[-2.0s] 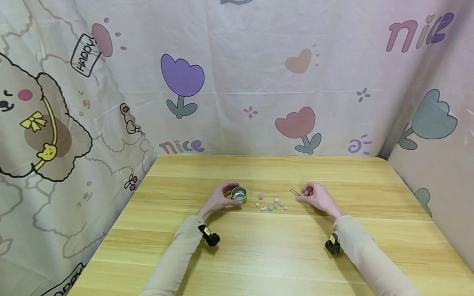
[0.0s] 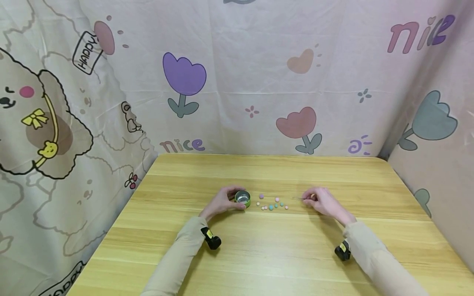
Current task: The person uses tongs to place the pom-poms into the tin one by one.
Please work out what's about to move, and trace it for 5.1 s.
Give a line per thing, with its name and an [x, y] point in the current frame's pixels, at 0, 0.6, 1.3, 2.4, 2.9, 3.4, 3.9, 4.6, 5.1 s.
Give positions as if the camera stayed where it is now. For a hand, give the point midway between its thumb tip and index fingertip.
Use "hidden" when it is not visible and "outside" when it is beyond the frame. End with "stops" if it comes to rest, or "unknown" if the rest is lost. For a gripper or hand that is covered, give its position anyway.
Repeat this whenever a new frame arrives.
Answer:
thin metal tongs: [301, 199] [297, 205] [296, 206] [296, 205] [292, 200] [282, 197] [271, 192] [258, 191] [255, 191]
small pale pink pom-pom: [287, 207] [287, 207] [287, 207] [288, 207] [282, 201] [273, 198] [262, 193] [248, 193] [246, 194]
right hand: [301, 202] [296, 208] [293, 209] [293, 209] [289, 204] [278, 200] [266, 195] [253, 194] [250, 194]

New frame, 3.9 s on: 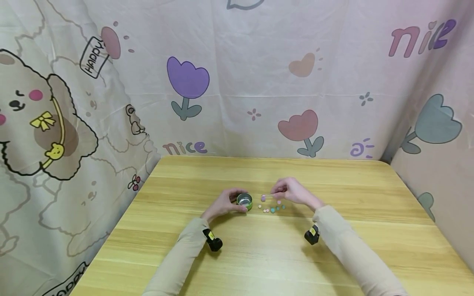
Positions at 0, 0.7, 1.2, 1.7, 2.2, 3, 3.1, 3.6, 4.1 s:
thin metal tongs: [273, 194] [260, 193] [257, 193] [256, 193] [263, 196] [288, 199] [289, 200] [293, 204] [295, 205]
small pale pink pom-pom: [264, 196] [250, 195] [248, 196] hidden hidden hidden hidden hidden hidden
right hand: [268, 197] [255, 196] [252, 196] [251, 197] [261, 198] [285, 203] [287, 204] [290, 208] [292, 209]

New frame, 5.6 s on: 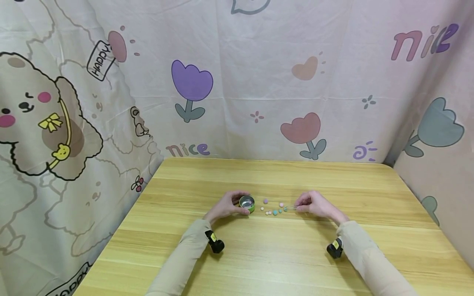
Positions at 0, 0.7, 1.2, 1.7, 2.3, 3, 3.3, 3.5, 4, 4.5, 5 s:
thin metal tongs: [295, 207] [292, 202] [285, 198] [275, 197] [264, 196] [261, 196] [260, 196] [261, 196] [263, 197] [274, 198] [283, 199]
small mint green pom-pom: [285, 209] [282, 203] [275, 200] [265, 199] [254, 198] [251, 199] [251, 199] hidden hidden hidden hidden
right hand: [293, 211] [289, 206] [281, 203] [271, 201] [261, 201] [257, 200] [257, 199] [257, 199] [261, 201] [272, 202] [279, 204]

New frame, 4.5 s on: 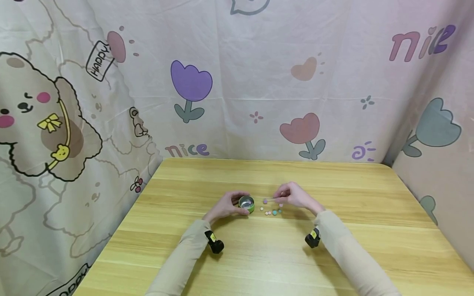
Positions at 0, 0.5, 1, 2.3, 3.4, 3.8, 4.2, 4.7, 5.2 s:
thin metal tongs: [274, 198] [282, 199] [287, 200] [290, 203] [290, 203] [290, 202] [288, 200] [282, 198] [274, 197]
larger pink pom-pom: [281, 206] [281, 206] [281, 206] [281, 206] [281, 205] [281, 204] [279, 201] [273, 200] [266, 198]
right hand: [271, 202] [279, 204] [284, 204] [287, 207] [286, 207] [286, 205] [284, 203] [277, 202] [270, 201]

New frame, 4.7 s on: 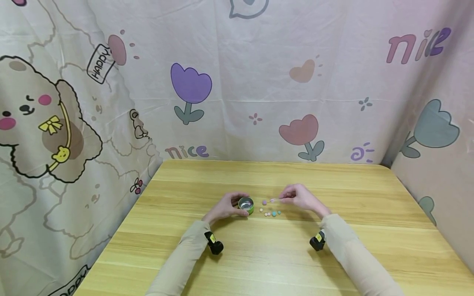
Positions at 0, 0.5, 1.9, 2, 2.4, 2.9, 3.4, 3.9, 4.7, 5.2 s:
thin metal tongs: [281, 199] [273, 198] [261, 199] [261, 199] [259, 199] [258, 199] [258, 200] [264, 201] [279, 205] [286, 208]
larger pink pom-pom: [273, 201] [265, 199] [252, 201] [252, 201] [250, 202] [249, 202] [245, 207] stops
right hand: [276, 203] [269, 202] [256, 202] [255, 202] [254, 202] [253, 202] [253, 203] [259, 204] [276, 209] [284, 212]

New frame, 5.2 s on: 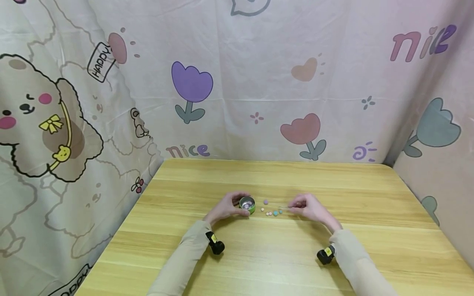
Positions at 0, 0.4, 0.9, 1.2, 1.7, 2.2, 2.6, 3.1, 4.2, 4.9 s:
thin metal tongs: [288, 208] [290, 209] [290, 210] [290, 210] [290, 209] [289, 207] [287, 205] [281, 200] [267, 198] [262, 199]
small mint green pom-pom: [280, 211] [280, 211] [281, 211] [281, 211] [281, 210] [280, 208] [278, 205] [271, 201] [258, 198] [252, 199]
right hand: [286, 211] [288, 213] [288, 214] [288, 214] [288, 213] [287, 210] [284, 208] [278, 205] [263, 202] [257, 202]

